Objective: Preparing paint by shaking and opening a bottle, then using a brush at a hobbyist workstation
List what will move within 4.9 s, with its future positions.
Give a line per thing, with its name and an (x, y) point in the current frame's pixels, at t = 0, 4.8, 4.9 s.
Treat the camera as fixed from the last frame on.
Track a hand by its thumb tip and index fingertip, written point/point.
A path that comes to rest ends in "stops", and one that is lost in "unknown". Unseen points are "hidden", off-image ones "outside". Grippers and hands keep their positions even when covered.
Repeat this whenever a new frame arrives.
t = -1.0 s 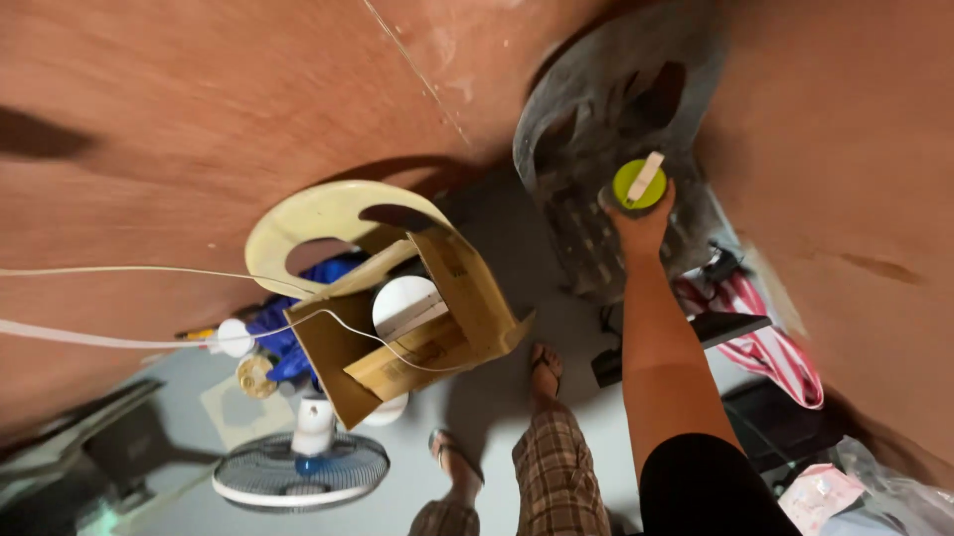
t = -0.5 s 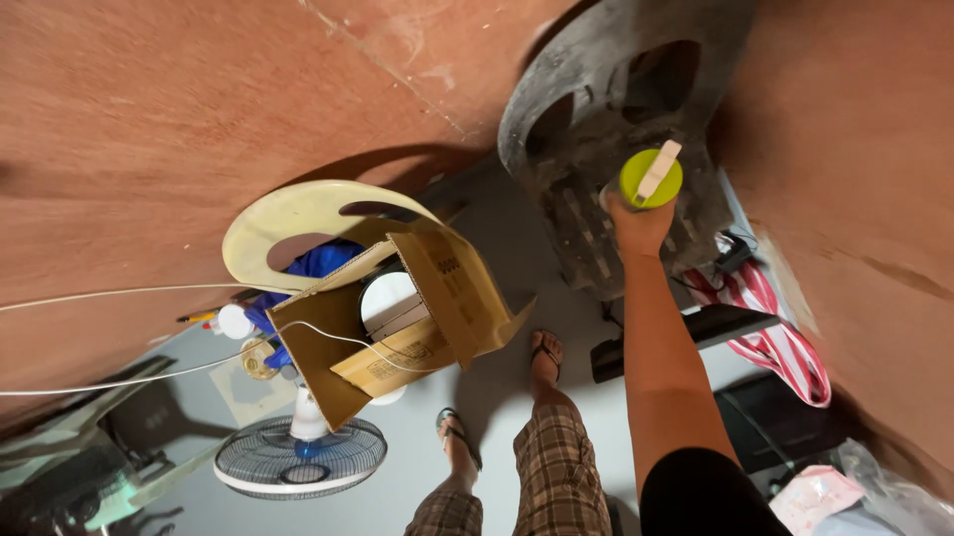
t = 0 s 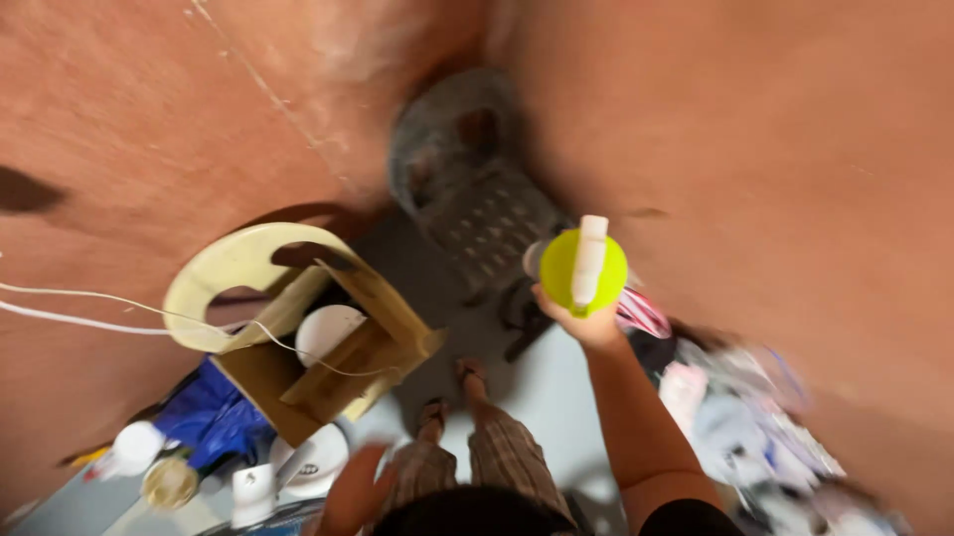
clear water bottle with green lid: (577, 268) outside outside

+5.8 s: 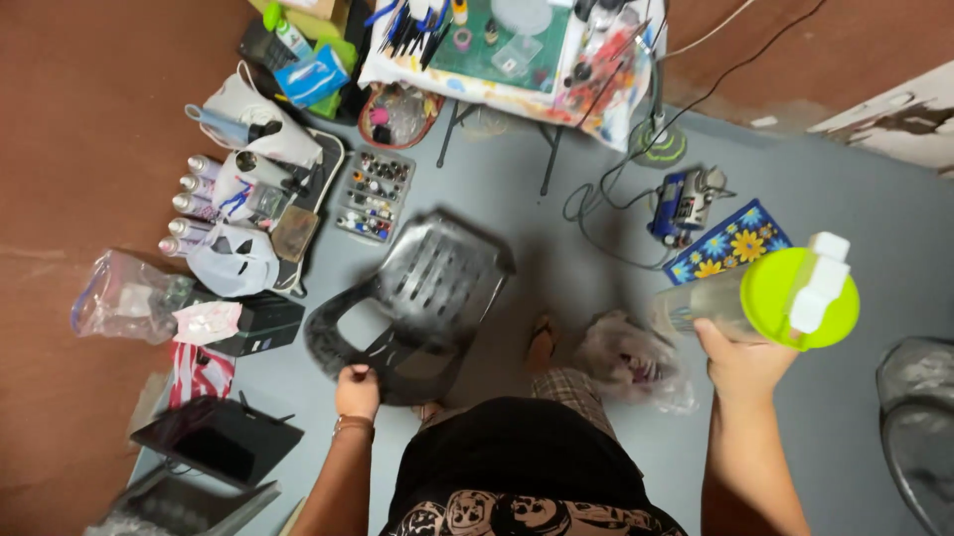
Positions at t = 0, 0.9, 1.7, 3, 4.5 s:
clear water bottle with green lid: (757, 302) (731, 161) (694, 35) (638, 170) (537, 133)
glossy black plastic chair: (414, 305) (431, 223) hidden hidden hidden
small clear hinged plastic box: (516, 58) (516, 58) (516, 58) (516, 58) (494, 55)
left hand: (372, 371)/(366, 371) (566, 182)/(569, 167) (556, 137)/(555, 149) (514, 249)/(509, 247) (477, 75)/(478, 66)
right hand: (705, 314)/(764, 284) (692, 204)/(741, 152) (653, 36)/(686, 31) (620, 167)/(651, 166) (508, 149)/(547, 125)

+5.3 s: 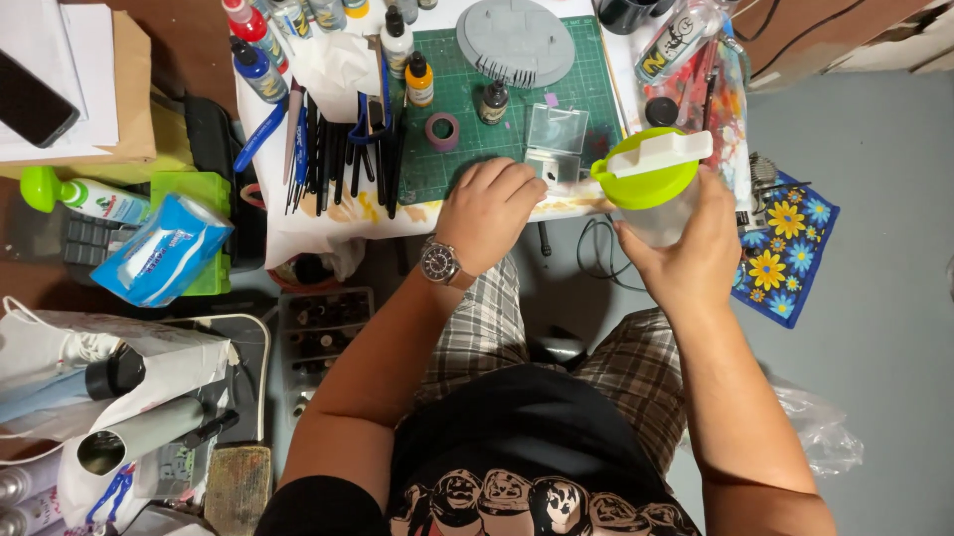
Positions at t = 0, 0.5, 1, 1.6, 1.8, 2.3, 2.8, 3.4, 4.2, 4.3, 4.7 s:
right hand: (622, 229)/(701, 169) (612, 222)/(681, 163) (611, 223)/(673, 161) stops

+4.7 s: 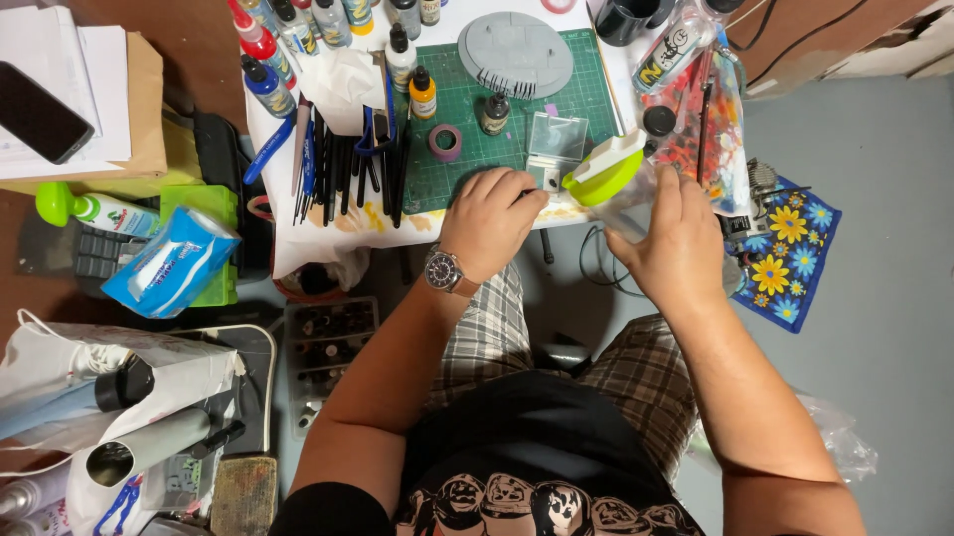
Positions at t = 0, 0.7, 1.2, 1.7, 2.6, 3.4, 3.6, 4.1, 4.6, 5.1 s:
clear water bottle with green lid: (641, 204) (643, 204) (635, 197) (655, 201) (671, 277) (302, 417) (169, 514) (217, 491) (212, 462) (203, 464)
left hand: (540, 197)/(537, 201) (538, 197)/(538, 201) (539, 197)/(538, 200) (537, 185)/(537, 184) (596, 280)/(594, 235) (334, 468)/(230, 431) (203, 516)/outside (218, 487)/(159, 535) (216, 448)/(161, 500) (216, 445)/(152, 496)
right hand: (610, 235)/(664, 165) (617, 231)/(666, 164) (607, 233)/(665, 165) (617, 241)/(697, 184) (616, 309)/(669, 266) (445, 339)/(431, 327) (418, 328)/(437, 336) (416, 325)/(435, 343) (428, 326)/(451, 339) (431, 327)/(454, 337)

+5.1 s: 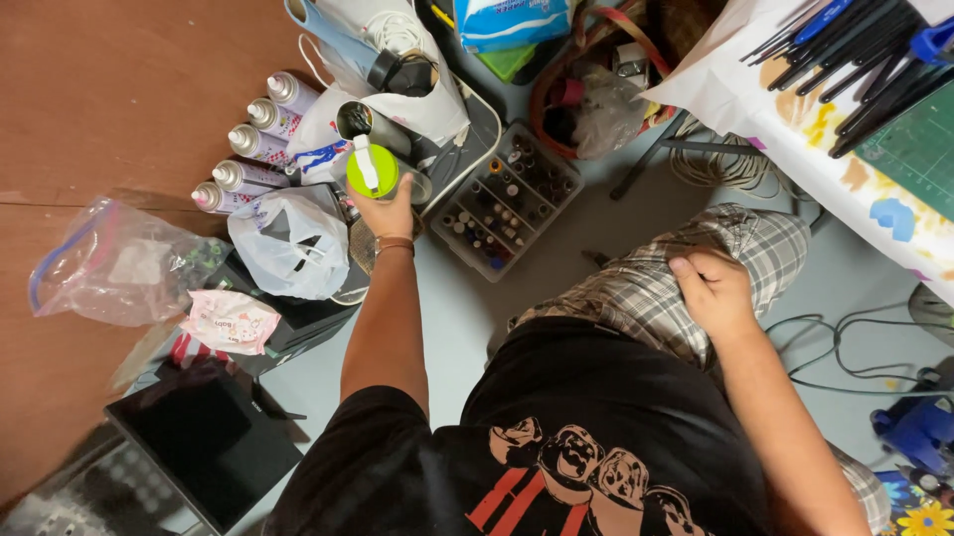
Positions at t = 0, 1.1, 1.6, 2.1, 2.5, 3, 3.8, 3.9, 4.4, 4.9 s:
crumpled white tissue: outside outside outside outside outside outside (814, 363) (797, 361) (777, 367) (770, 357)
left hand: (410, 174)/(351, 166) (397, 209)/(376, 156) (679, 318)/(642, 306) (856, 454)/(864, 445) outside outside (853, 335)/(876, 340) (840, 269)/(839, 282) outside (819, 61)/(831, 47)
right hand: (679, 256)/(684, 282) (716, 273)/(699, 291) (787, 365)/(766, 379) (763, 395)/(761, 363) (779, 379)/(763, 369) (771, 363)/(765, 358) (817, 354)/(799, 344) (819, 356)/(790, 354) (818, 349)/(760, 374) (821, 331)/(758, 365)

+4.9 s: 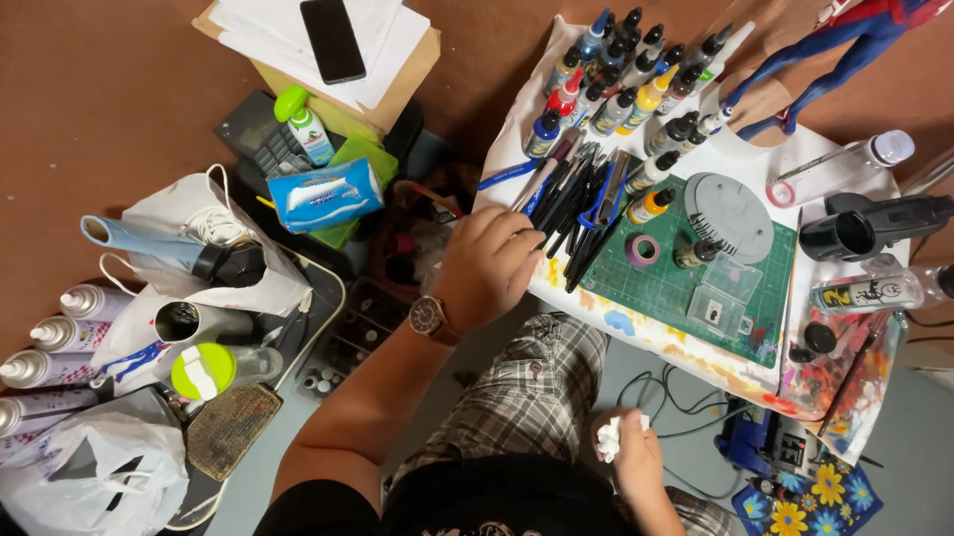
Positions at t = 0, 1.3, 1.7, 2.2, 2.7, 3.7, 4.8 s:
crumpled white tissue: (611, 438) (593, 160) (596, 172) stops
thin black paintbrush: hidden hidden hidden hidden hidden (533, 277) (737, 480)
left hand: (537, 248)/(540, 238) (452, 334)/(452, 323) (510, 270)/(510, 252) (514, 256)/(507, 253) (520, 251)/(505, 258) (520, 316)/(501, 324) (677, 426)/(676, 413)
right hand: (631, 408)/(605, 449) (575, 198)/(576, 193) (527, 257)/(528, 250) (527, 259)/(527, 254) (531, 264)/(528, 252) (543, 268)/(546, 240) (744, 476)/(728, 458)

